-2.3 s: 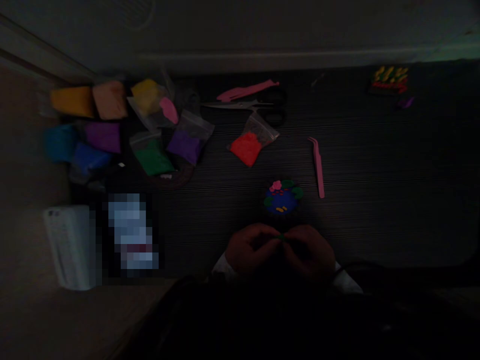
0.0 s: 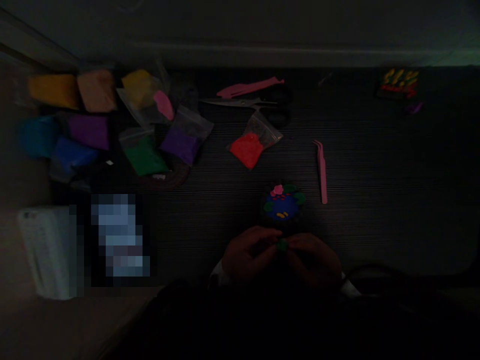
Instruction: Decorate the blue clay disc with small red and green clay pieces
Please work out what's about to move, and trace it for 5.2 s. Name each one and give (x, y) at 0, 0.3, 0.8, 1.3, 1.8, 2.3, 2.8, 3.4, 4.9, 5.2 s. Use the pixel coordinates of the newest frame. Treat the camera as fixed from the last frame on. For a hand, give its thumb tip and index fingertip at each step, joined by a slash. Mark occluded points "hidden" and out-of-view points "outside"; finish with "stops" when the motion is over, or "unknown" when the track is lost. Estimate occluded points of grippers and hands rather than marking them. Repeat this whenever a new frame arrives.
small green clay piece: (282, 245) (283, 246) (267, 258) (186, 287) (101, 236) hidden hidden hidden hidden hidden
bag of green clay: (143, 154) (143, 154) (143, 154) (143, 154) (143, 154) (143, 154) (154, 151) (63, 171) hidden hidden
left hand: (276, 248)/(282, 236) (276, 247)/(283, 241) (267, 270)/(265, 258) (181, 304)/(195, 271) (80, 219)/(102, 214) (93, 173)/(114, 166) (142, 149)/(141, 146) (73, 175)/(77, 166) unknown
right hand: (290, 253)/(287, 247) (290, 252)/(289, 248) (275, 266)/(272, 258) (231, 280)/(242, 275) (281, 261)/(282, 256) (278, 226)/(275, 212) unknown

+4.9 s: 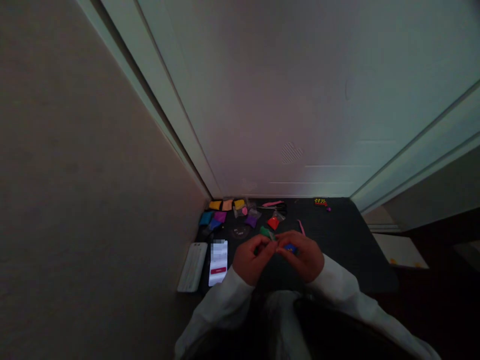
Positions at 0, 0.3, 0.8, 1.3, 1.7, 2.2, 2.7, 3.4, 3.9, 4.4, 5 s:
bag of green clay: (267, 235) (278, 244) (285, 250) (283, 252) (284, 263) (283, 263) (284, 262) (290, 266) (290, 264) (296, 258) (295, 257)
left hand: (274, 245)/(273, 252) (278, 247)/(279, 256) (283, 255)/(281, 265) (278, 255)/(276, 266) (274, 255)/(268, 264) (270, 255)/(263, 264) (263, 256)/(263, 253) (273, 259)/(279, 248) (276, 263)/(279, 258) (285, 266)/(292, 252) (281, 265)/(290, 255)
right hand: (278, 251)/(278, 252) (282, 258)/(285, 259) (293, 256)/(294, 260) (293, 252)/(293, 253) (282, 283)/(279, 253) (279, 282)/(275, 251) (281, 274)/(277, 256) (285, 279)/(283, 257) (285, 278)/(284, 252) (290, 269)/(290, 247) (288, 270)/(289, 246)

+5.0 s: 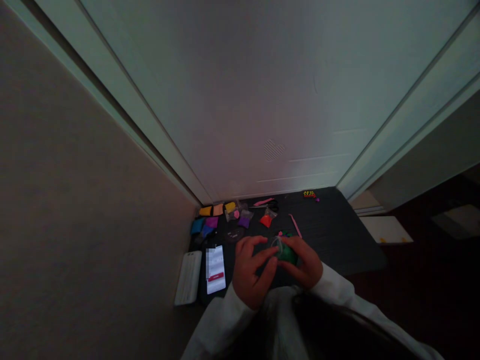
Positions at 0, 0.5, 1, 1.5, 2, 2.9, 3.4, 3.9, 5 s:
bag of green clay: (284, 251) (287, 251) (286, 247) (277, 247) (276, 260) (273, 262) (270, 260) (269, 254) (227, 228)
left hand: (272, 261)/(279, 250) (278, 258)/(284, 253) (275, 258)/(276, 249) (268, 252)/(268, 244) (269, 257)/(272, 256) (268, 256)/(271, 256) (266, 251)/(268, 252) (262, 248)/(262, 248) (226, 229)/(225, 229)
right hand: (280, 264)/(279, 241) (282, 261)/(280, 240) (281, 258)/(281, 236) (281, 258)/(276, 238) (285, 254)/(281, 253) (280, 257)/(275, 257) (276, 251)/(273, 251) (276, 247)/(283, 250) (316, 252)/(317, 244)

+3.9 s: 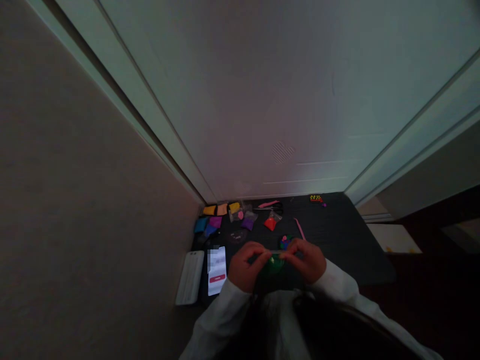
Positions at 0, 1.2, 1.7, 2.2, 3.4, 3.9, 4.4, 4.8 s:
bag of green clay: (275, 262) (230, 228) stops
left hand: (268, 256)/(268, 255) (230, 230)/(228, 230) (230, 227)/(229, 226) (234, 228)/(233, 227) (235, 232)/(233, 231) (214, 223)/(211, 221) unknown
right hand: (283, 256)/(290, 259) (321, 259)/(322, 250) (321, 259)/(322, 250) (322, 259)/(323, 251) (322, 256)/(324, 250) (322, 252)/(324, 249) stops

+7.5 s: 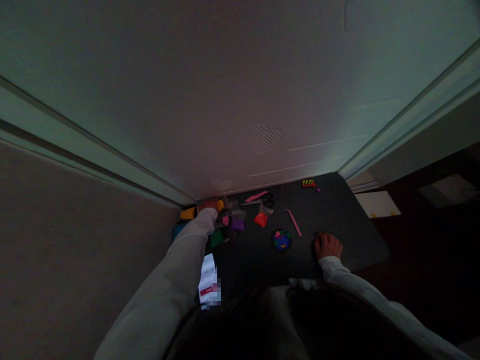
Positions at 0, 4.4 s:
left hand: (221, 202)/(218, 198) (235, 246)/(235, 243)

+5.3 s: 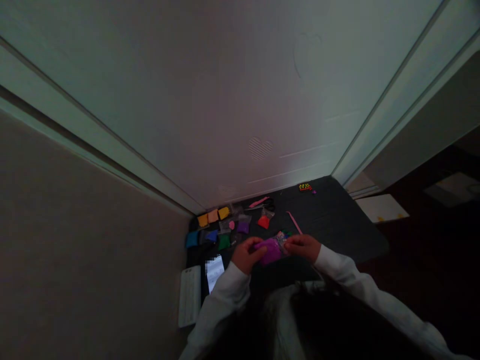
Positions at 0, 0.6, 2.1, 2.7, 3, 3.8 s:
bag of magenta clay: (270, 250) (268, 227) (264, 228) (266, 231) (274, 236) (282, 241)
right hand: (285, 246)/(285, 250) (289, 250)/(291, 252) (283, 250)/(283, 254) (287, 243)/(287, 248) (292, 238)/(294, 243) (300, 244)/(292, 242)

